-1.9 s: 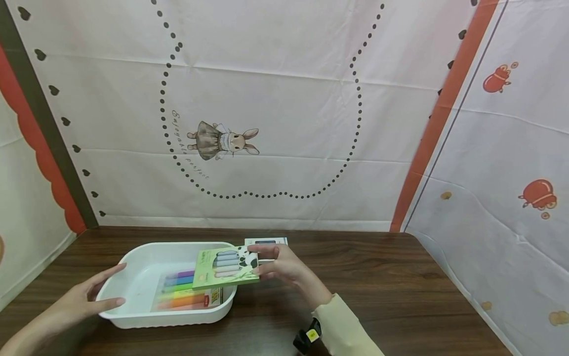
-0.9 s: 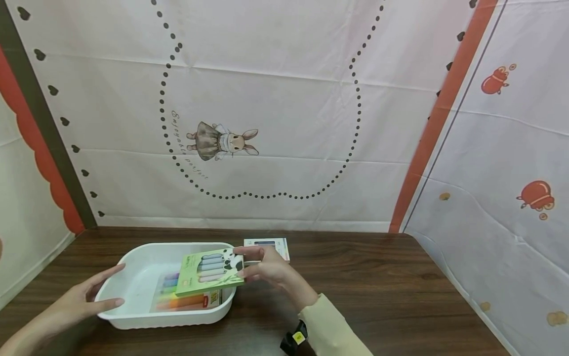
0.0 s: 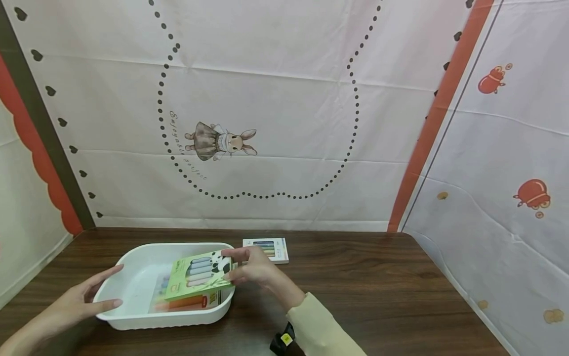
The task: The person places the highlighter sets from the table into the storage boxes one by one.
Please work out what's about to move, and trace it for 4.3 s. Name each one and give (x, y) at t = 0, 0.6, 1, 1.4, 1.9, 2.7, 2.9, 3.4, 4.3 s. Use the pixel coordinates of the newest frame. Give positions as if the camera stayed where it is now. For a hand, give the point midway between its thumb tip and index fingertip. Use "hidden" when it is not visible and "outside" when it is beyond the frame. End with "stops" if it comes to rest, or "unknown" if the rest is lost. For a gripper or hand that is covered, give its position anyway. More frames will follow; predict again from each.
green cow-print highlighter box: (199, 275) (197, 279) (195, 280) (190, 284) (188, 290) stops
right hand: (217, 268) (211, 271) (208, 272) (210, 272) (210, 274) (218, 269) (220, 268) (230, 264) (248, 256)

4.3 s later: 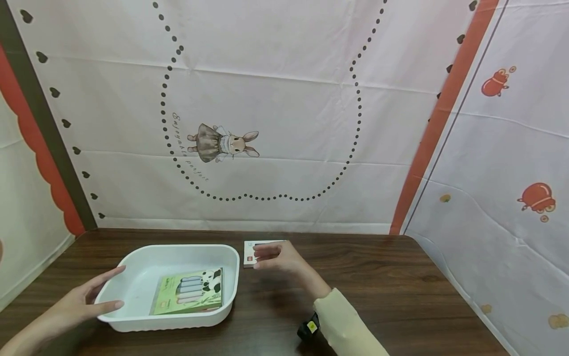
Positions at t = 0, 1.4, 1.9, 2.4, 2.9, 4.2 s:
right hand: (250, 258) (272, 246) (275, 245) (278, 244) (280, 246) (274, 256)

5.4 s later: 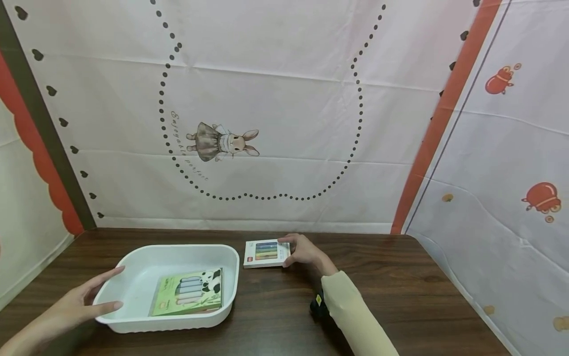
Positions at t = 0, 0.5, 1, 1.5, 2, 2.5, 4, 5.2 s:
white highlighter box: (267, 253) (266, 252) (266, 253) (267, 253) (267, 253) (270, 249) (266, 244) (249, 248)
right hand: (277, 254) (278, 250) (279, 250) (280, 250) (281, 250) (286, 249) (283, 244) (268, 247)

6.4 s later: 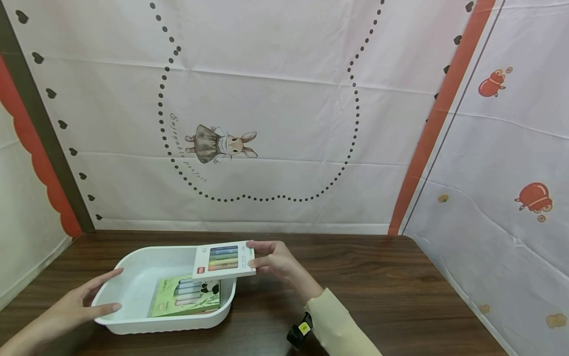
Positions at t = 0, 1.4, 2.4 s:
white highlighter box: (224, 260) (201, 274) (193, 281)
right hand: (243, 256) (222, 268) (210, 273)

